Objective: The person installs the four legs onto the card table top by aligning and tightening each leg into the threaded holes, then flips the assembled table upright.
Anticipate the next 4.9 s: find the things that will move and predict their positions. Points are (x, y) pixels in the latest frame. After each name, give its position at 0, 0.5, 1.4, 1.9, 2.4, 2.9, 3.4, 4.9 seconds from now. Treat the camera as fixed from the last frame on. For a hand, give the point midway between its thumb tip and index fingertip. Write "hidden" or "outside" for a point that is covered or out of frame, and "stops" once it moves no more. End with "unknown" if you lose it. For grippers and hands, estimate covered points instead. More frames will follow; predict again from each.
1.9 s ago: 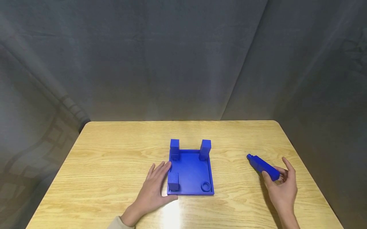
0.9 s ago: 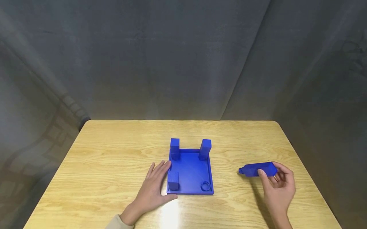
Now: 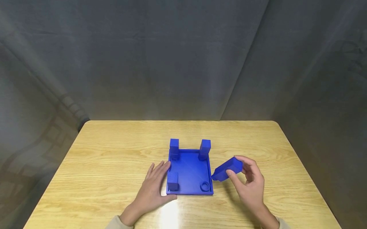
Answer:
blue square table leg with threaded tip: (228, 169) (217, 174) (209, 180) stops
right hand: (234, 165) (222, 170) (209, 178) (210, 177) (213, 177) (215, 179) (210, 177) (217, 177)

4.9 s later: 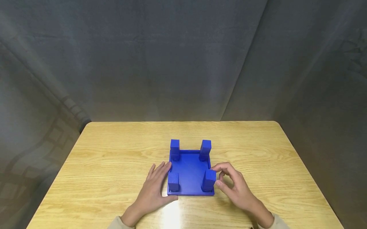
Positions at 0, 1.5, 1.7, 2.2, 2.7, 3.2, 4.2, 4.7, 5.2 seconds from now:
right hand: (218, 178) (210, 180) stops

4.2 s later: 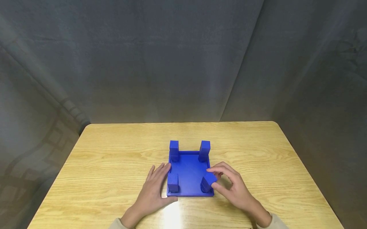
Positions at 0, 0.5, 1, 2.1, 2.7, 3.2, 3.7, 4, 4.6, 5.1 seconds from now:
right hand: (212, 180) (210, 182) (212, 180) (212, 181) (212, 183) (212, 183) (214, 180) (224, 173) (214, 183) (211, 183)

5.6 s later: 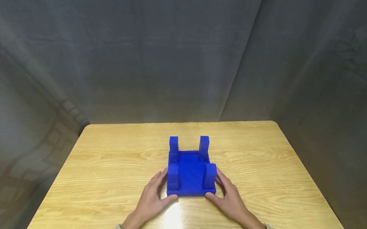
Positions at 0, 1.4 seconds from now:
blue square table leg with threaded tip: (209, 176) (213, 155)
blue miniature table top with attached legs: (190, 173) (197, 179)
right hand: (212, 181) (220, 181)

